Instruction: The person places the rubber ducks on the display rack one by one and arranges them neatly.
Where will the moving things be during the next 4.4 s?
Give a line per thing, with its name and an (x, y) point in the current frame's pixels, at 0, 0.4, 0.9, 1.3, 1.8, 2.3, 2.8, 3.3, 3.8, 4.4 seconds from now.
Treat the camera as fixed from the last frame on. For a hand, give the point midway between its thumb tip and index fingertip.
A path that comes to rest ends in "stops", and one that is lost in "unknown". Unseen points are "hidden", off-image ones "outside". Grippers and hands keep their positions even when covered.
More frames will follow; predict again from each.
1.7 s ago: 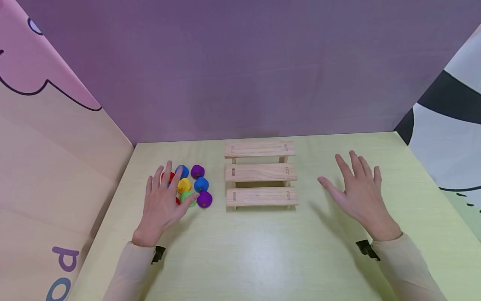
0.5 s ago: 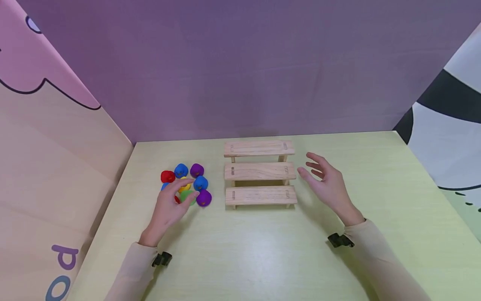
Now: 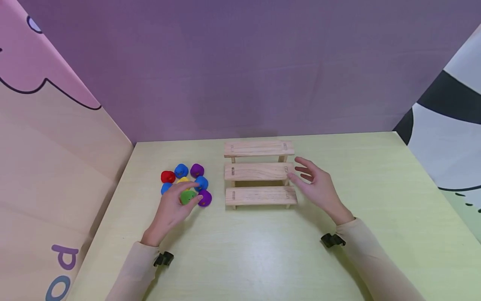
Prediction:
red rubber duck: (174, 200) (174, 200) (174, 200) (174, 200) (172, 202) (171, 203) (172, 193) (177, 183) (188, 181) (199, 176)
left hand: (212, 189) (210, 191) (194, 192) (187, 198) (185, 201) (184, 201) (184, 192) (189, 183) (199, 179) (210, 174)

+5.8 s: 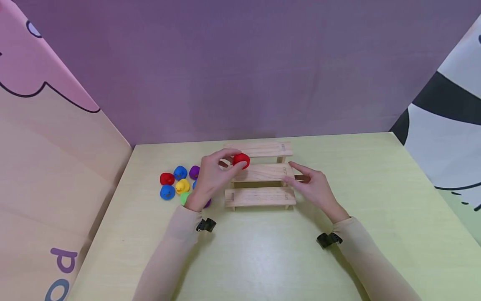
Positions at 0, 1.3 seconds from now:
red rubber duck: (241, 161) (271, 147)
left hand: (253, 159) (284, 146)

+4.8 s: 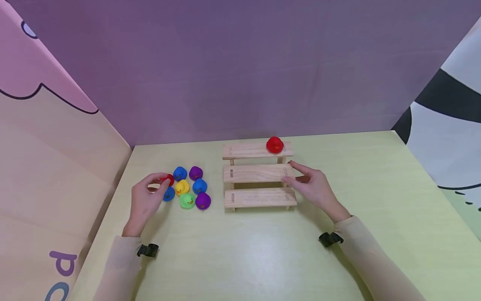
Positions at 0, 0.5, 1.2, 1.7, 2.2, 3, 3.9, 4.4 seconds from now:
blue rubber duck: (168, 194) (168, 194) (168, 194) (168, 194) (168, 186) (182, 175) (202, 165) (216, 158)
left hand: (181, 177) (175, 183) (181, 189) (180, 189) (180, 183) (193, 172) (212, 164) (224, 157)

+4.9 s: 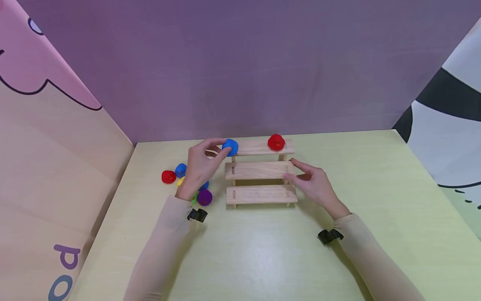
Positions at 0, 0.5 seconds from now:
blue rubber duck: (230, 148) (240, 146)
left hand: (238, 146) (249, 144)

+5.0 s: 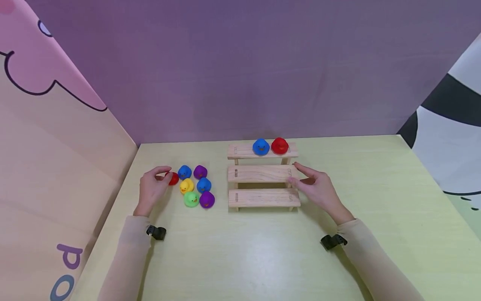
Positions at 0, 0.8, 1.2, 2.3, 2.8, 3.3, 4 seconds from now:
red rubber duck: (172, 179) (171, 178) (171, 175) (186, 165) (197, 160) (208, 154) (228, 149)
left hand: (183, 170) (184, 173) (183, 169) (197, 163) (208, 160) (218, 154) (238, 147)

